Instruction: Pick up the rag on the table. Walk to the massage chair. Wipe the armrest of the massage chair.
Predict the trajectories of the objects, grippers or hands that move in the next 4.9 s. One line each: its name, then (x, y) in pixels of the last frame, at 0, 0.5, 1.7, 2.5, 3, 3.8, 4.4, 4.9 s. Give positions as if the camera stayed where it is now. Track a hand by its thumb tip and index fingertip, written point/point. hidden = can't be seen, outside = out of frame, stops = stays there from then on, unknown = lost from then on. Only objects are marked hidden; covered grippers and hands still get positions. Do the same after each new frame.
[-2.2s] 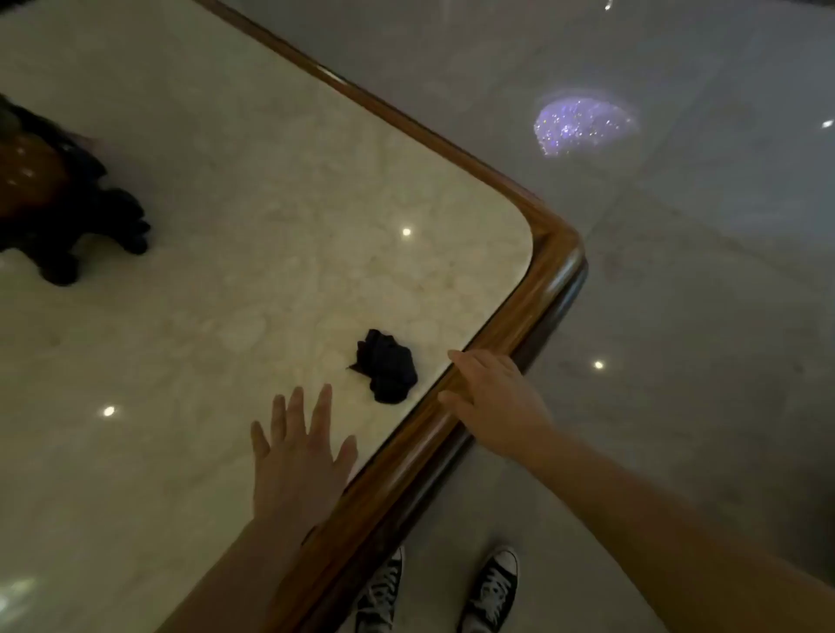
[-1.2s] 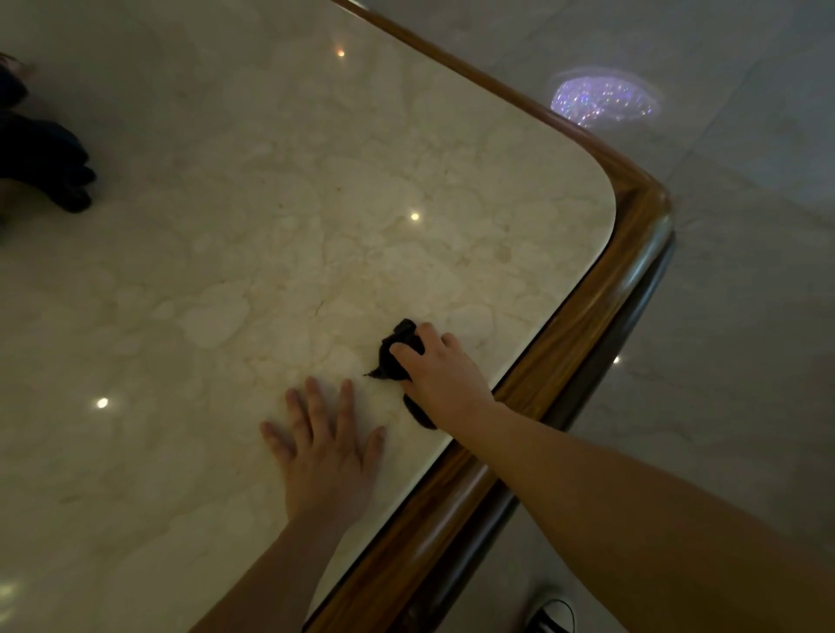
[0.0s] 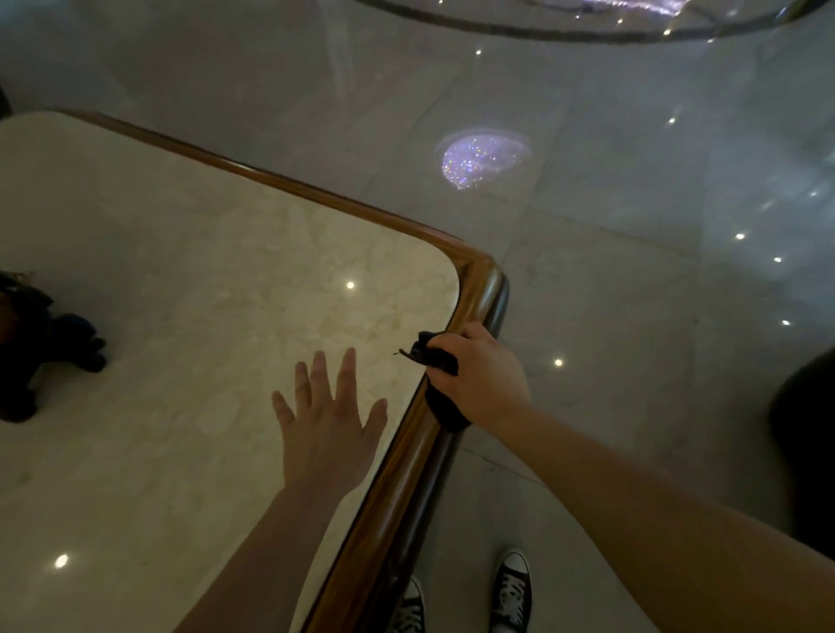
black rag: (441, 373) (551, 426) outside outside hidden hidden hidden hidden
left hand: (380, 397)/(345, 348) (445, 418)/(420, 350) outside outside unknown
right hand: (428, 362)/(426, 337) (546, 411)/(551, 381) outside unknown

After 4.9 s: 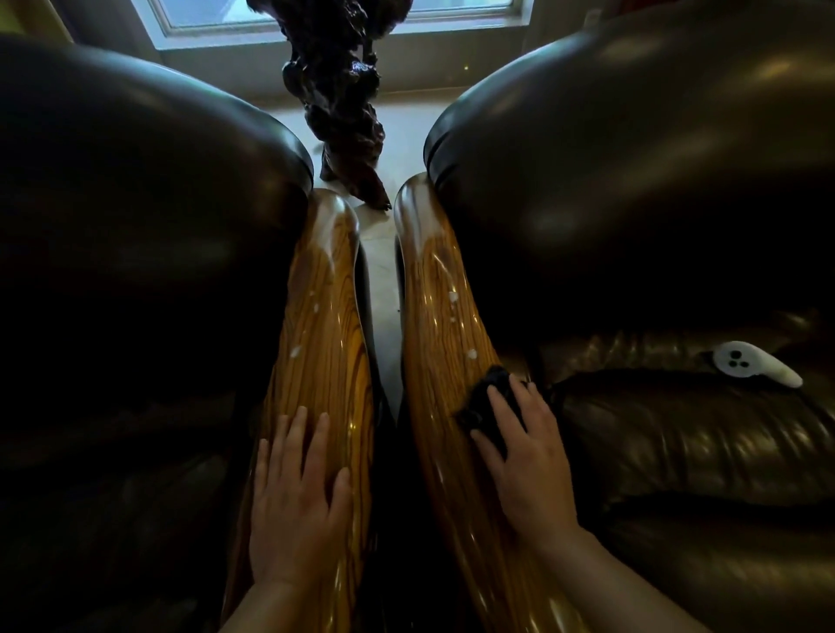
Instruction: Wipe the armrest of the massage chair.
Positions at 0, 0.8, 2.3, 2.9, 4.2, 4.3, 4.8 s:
black rag: (493, 407) (463, 400) (461, 342) (445, 334) (445, 341) (457, 330) (455, 328)
left hand: (345, 469)/(324, 416) (343, 438)/(323, 402) (341, 436)/(323, 392) (340, 435)/(322, 393) (338, 414)/(326, 394) stops
right hand: (478, 433)/(493, 387) (453, 442)/(456, 394) (450, 364)/(456, 332) (426, 354)/(436, 320) (441, 345)/(434, 322) (448, 333)/(444, 308) (444, 345)/(448, 319)

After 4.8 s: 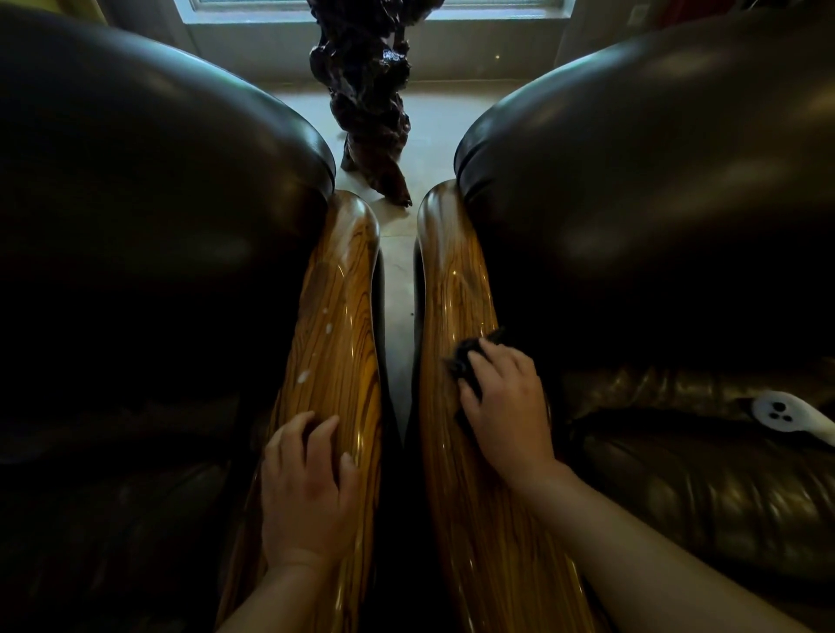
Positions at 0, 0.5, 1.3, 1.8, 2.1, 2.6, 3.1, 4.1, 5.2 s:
black rag: (478, 365) (465, 338) (457, 289) (456, 274) (437, 331) (440, 314) (468, 308) (486, 398) (447, 411)
left hand: (345, 457)/(333, 429) (344, 457)/(334, 429) (344, 456)/(332, 424) (344, 457)/(333, 423) (342, 457)/(330, 424) (344, 459)/(331, 424) (344, 454)/(331, 424) (354, 457)/(330, 418) (322, 519)/(305, 460)
right hand: (465, 384)/(471, 353) (448, 347)/(455, 313) (433, 298)/(441, 272) (431, 286)/(448, 257) (420, 364)/(417, 338) (415, 343)/(420, 312) (433, 326)/(458, 289) (444, 418)/(477, 371) (426, 445)/(426, 413)

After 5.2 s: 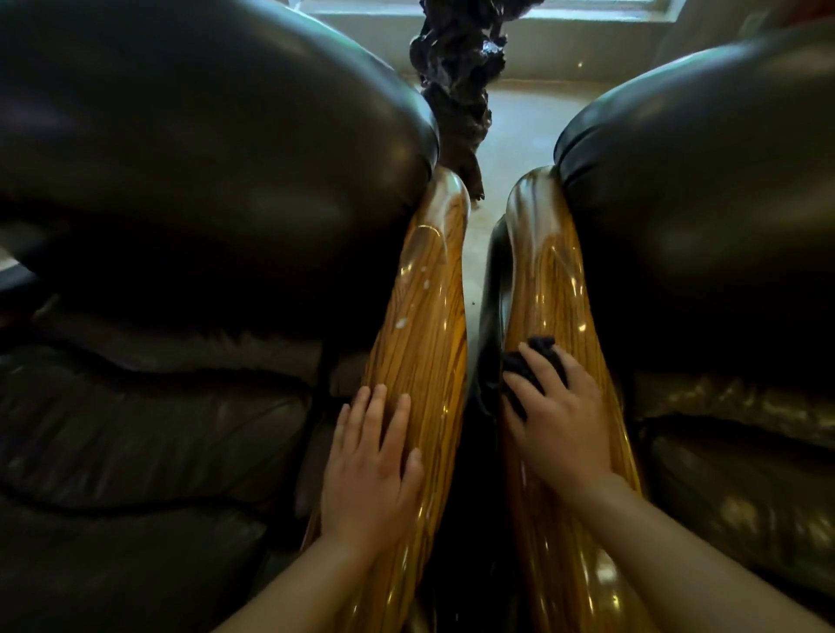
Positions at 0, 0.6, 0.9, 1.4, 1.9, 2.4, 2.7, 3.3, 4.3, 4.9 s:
black rag: (534, 375) (399, 324) (416, 321) (446, 329) (437, 297) (403, 324) (398, 316) (405, 305) (418, 222) (397, 323)
left hand: (414, 446)/(402, 394) (399, 446)/(397, 402) (398, 447)/(397, 401) (396, 447)/(397, 399) (396, 450)/(398, 399) stops
right hand: (510, 403)/(512, 375) (378, 349)/(380, 325) (398, 343)/(407, 315) (414, 347)/(445, 308) (418, 312)/(423, 285) (394, 357)/(390, 333) (386, 346)/(385, 319) (393, 333)/(390, 306) (395, 231)/(403, 229) (387, 356)/(380, 331)

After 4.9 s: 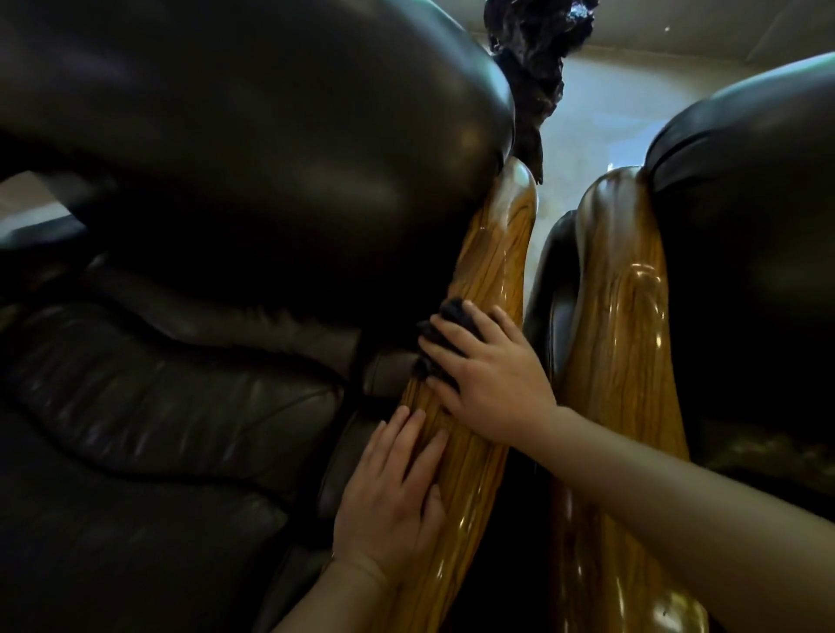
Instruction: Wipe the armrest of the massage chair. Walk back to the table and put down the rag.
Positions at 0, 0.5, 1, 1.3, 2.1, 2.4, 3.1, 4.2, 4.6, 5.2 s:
black rag: (447, 341) (458, 368) (409, 496) (428, 434) (349, 601) (441, 518) (621, 440) (555, 573) outside hidden
left hand: (435, 488)/(442, 432) (438, 482)/(438, 428) outside/(372, 552) outside/(369, 554) outside/(310, 597) outside/(362, 575) (467, 532)/(454, 460) outside/(407, 590) outside unknown
right hand: (433, 377)/(427, 345) (438, 401)/(438, 363) (377, 550)/(383, 488) (389, 468)/(407, 419) outside/(308, 621) (423, 556)/(420, 519) (582, 466)/(594, 411) (546, 588)/(536, 545) outside unknown

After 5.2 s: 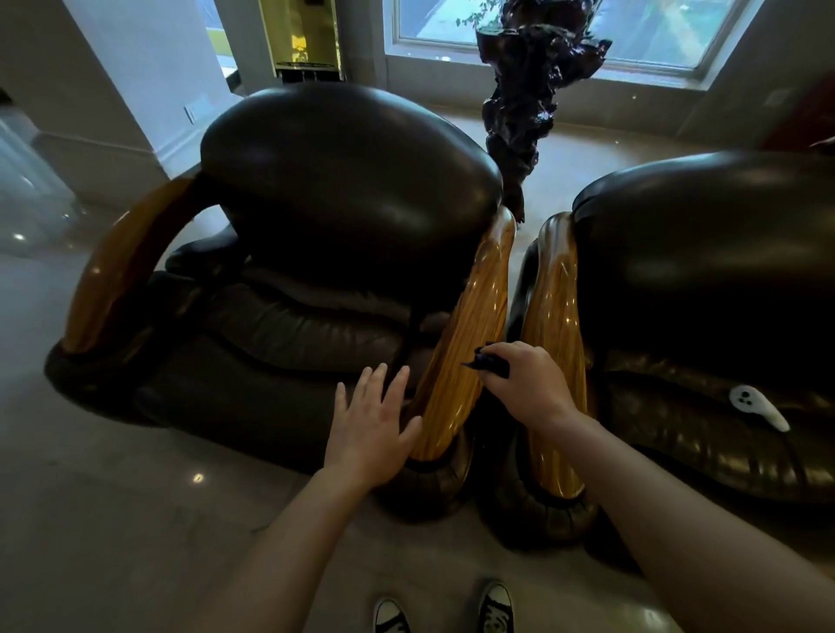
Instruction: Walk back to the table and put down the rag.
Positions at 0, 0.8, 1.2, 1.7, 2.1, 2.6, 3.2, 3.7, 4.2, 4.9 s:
black rag: (492, 365) (464, 378) (395, 468) outside outside hidden hidden outside outside outside
left hand: (419, 413)/(402, 362) (402, 457)/(352, 411) (323, 599)/(247, 563) outside unknown
right hand: (481, 369)/(479, 347) (456, 387)/(440, 363) (382, 487)/(360, 463) outside outside outside unknown

